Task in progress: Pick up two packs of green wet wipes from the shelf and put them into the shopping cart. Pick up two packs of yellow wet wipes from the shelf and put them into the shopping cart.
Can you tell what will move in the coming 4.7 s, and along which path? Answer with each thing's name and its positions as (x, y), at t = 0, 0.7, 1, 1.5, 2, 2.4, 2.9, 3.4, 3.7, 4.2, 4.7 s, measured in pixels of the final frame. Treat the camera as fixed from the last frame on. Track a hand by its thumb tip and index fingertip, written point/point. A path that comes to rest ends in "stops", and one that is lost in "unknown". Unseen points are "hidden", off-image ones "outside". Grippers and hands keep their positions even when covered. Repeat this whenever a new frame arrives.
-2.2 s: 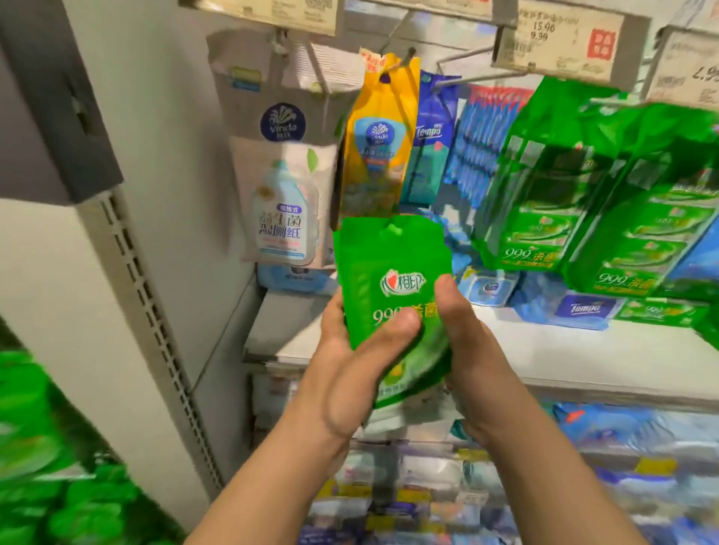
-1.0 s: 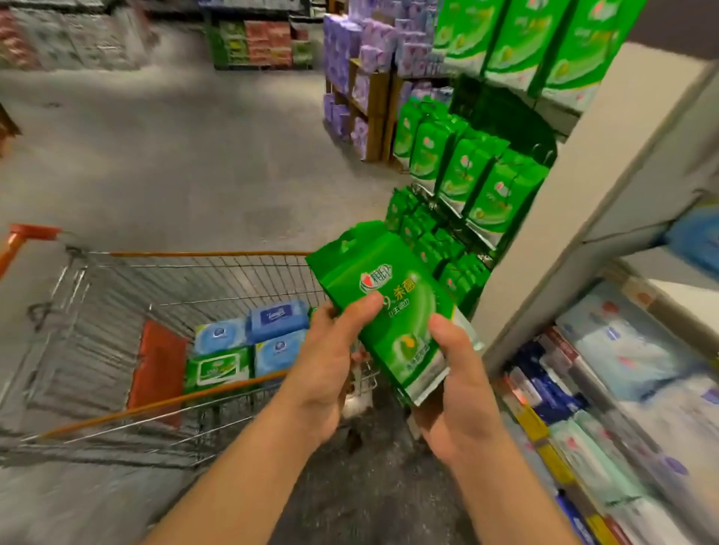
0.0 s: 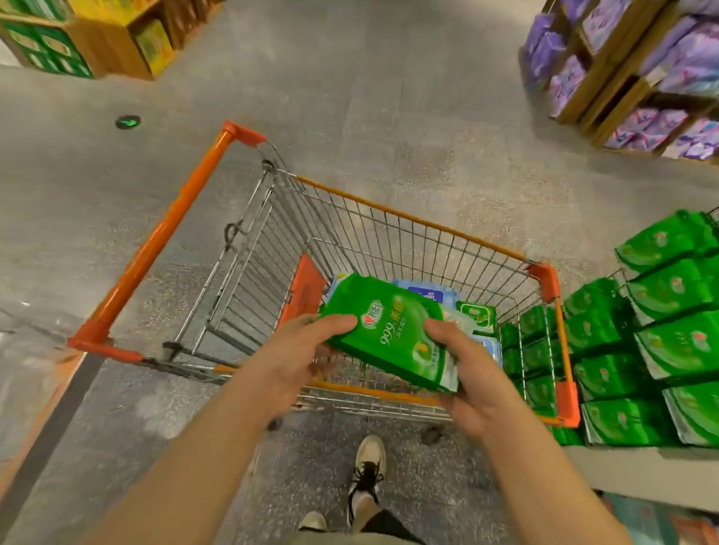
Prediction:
green wet wipe pouches: (389, 330) (362, 351) (348, 369) (340, 370) (344, 359) (340, 362) (340, 362) hidden hidden hidden hidden
left hand: (356, 322)/(352, 323) (354, 352)/(348, 352) (340, 370)/(337, 370) (329, 366)/(323, 363) (334, 350)/(324, 353) (342, 292)/(322, 299) (383, 163)/(345, 142) (565, 132)/(531, 75) outside unknown
right hand: (423, 328)/(409, 320) (372, 346)/(372, 346) (351, 363)/(353, 365) (346, 364)/(354, 373) (358, 359)/(366, 371) (388, 307)/(399, 314) (412, 174)/(431, 155) (591, 145)/(635, 95) outside unknown

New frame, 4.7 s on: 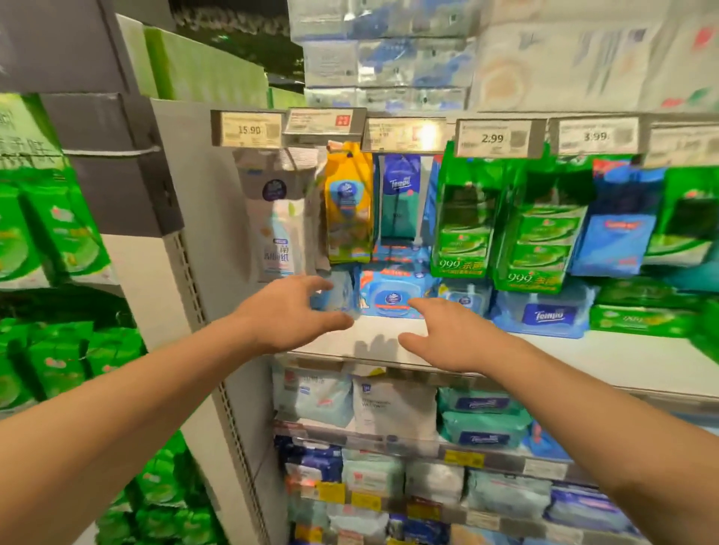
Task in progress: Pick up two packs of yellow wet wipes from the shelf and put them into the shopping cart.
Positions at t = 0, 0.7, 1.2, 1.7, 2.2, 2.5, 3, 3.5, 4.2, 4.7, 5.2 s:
yellow Vinda wet wipe packs: (348, 205) (348, 205) (349, 200) (347, 206) (347, 210) (349, 211) (341, 207) (290, 243) outside hidden outside
left hand: (356, 318)/(332, 284) (358, 230)/(340, 230) (336, 215)/(339, 230) (339, 211)/(344, 226) (347, 210)/(351, 222) (355, 203)/(364, 213) (347, 210)/(343, 201) (302, 262)/(274, 244) outside unknown
right hand: (401, 334)/(411, 305) (361, 241)/(377, 217) (337, 229)/(366, 217) (337, 235)/(367, 219) (338, 223)/(346, 216) (344, 227)/(345, 218) (341, 240)/(330, 215) (286, 265)/(264, 259) outside outside outside

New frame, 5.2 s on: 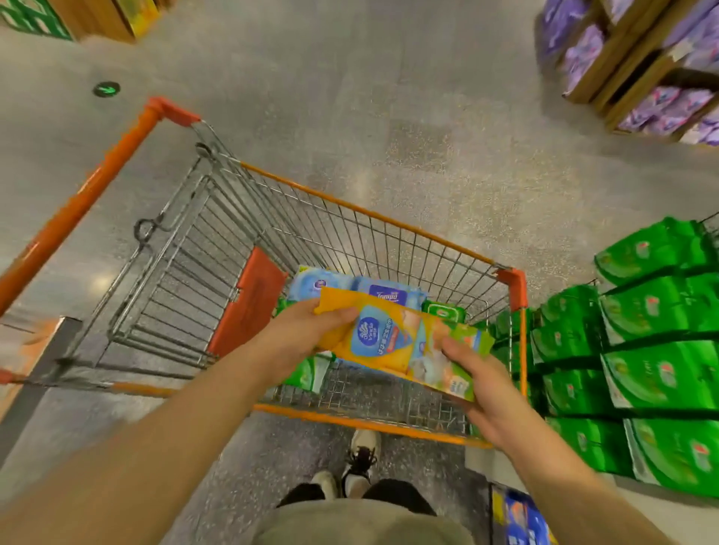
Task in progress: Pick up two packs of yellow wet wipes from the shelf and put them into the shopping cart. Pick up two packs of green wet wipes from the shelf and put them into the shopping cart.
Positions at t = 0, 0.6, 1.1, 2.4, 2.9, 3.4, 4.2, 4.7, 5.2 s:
yellow Vinda wet wipe packs: (399, 340) (370, 382) (369, 392) (364, 387) stops
left hand: (353, 315)/(360, 313) (344, 382)/(338, 379) (352, 381)/(343, 378) (408, 201)/(377, 180) (434, 109)/(399, 59) (608, 182)/(613, 66) unknown
right hand: (440, 347)/(423, 341) (383, 381)/(378, 377) (377, 396)/(379, 389) (467, 220)/(485, 198) (513, 143)/(548, 90) outside unknown

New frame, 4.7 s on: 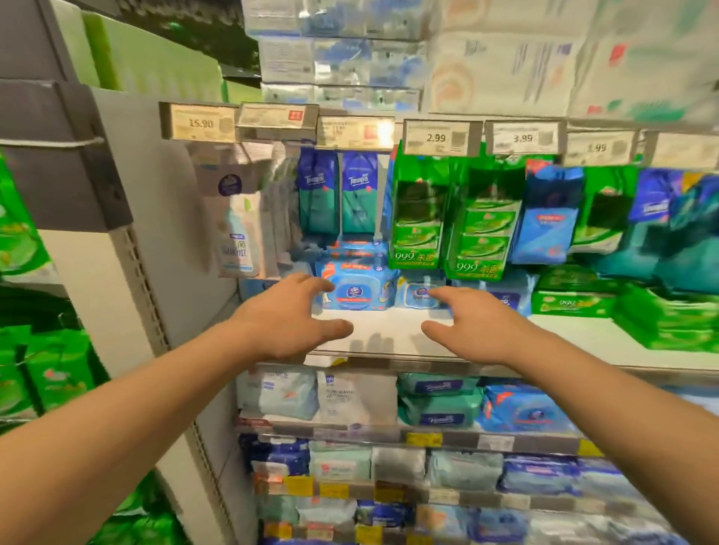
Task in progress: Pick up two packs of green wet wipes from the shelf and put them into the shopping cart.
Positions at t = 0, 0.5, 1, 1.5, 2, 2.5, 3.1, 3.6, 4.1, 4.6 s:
green mini wet wipe multipacks: (419, 211) (419, 211) (420, 208) (414, 211) (418, 221) (406, 235) (218, 376) outside hidden hidden
left hand: (356, 324)/(332, 284) (375, 270)/(364, 248) (423, 245)/(397, 231) (421, 243)/(403, 232) (418, 245)/(401, 228) (403, 279)/(375, 244) (243, 403)/(209, 392) outside unknown
right hand: (423, 322)/(428, 287) (406, 253)/(433, 217) (408, 231)/(440, 223) (415, 227)/(421, 230) (417, 225)/(416, 221) (404, 253)/(393, 249) (244, 362)/(196, 394) outside unknown

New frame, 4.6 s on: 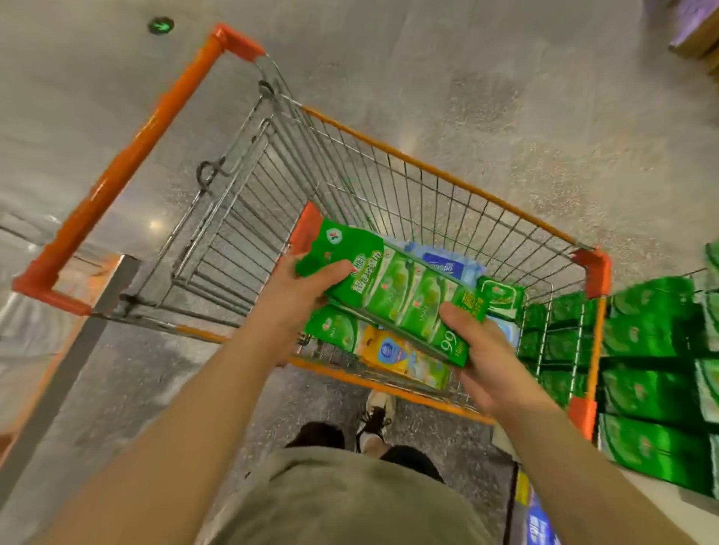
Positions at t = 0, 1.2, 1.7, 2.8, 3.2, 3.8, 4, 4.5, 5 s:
green mini wet wipe multipacks: (393, 292) (339, 330) (329, 330) stops
left hand: (348, 269)/(338, 261) (336, 322)/(316, 320) (339, 263)/(320, 269) outside outside unknown
right hand: (436, 307)/(427, 297) (347, 326)/(369, 335) (382, 282)/(390, 290) outside outside unknown

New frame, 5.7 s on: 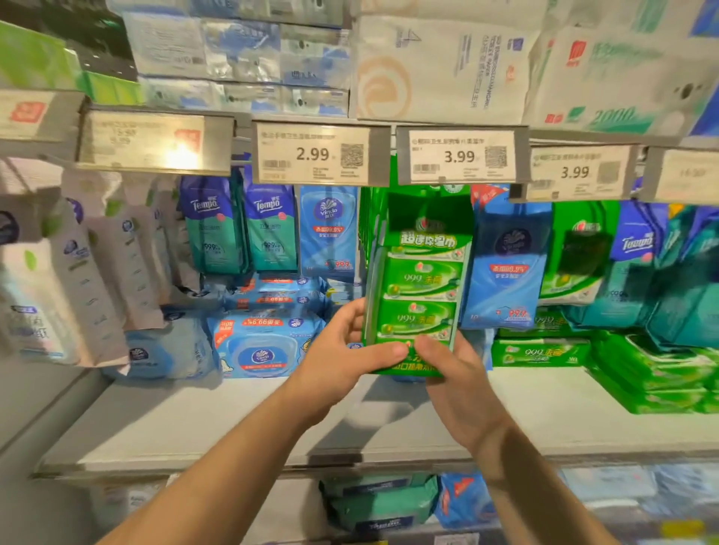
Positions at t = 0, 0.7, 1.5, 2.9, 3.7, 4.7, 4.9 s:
green mini wet wipe multipacks: (420, 275) (419, 306) hidden hidden hidden hidden hidden
left hand: (406, 354)/(386, 309) (399, 457)/(344, 358) unknown
right hand: (412, 335)/(401, 314) (408, 445)/(366, 372) unknown

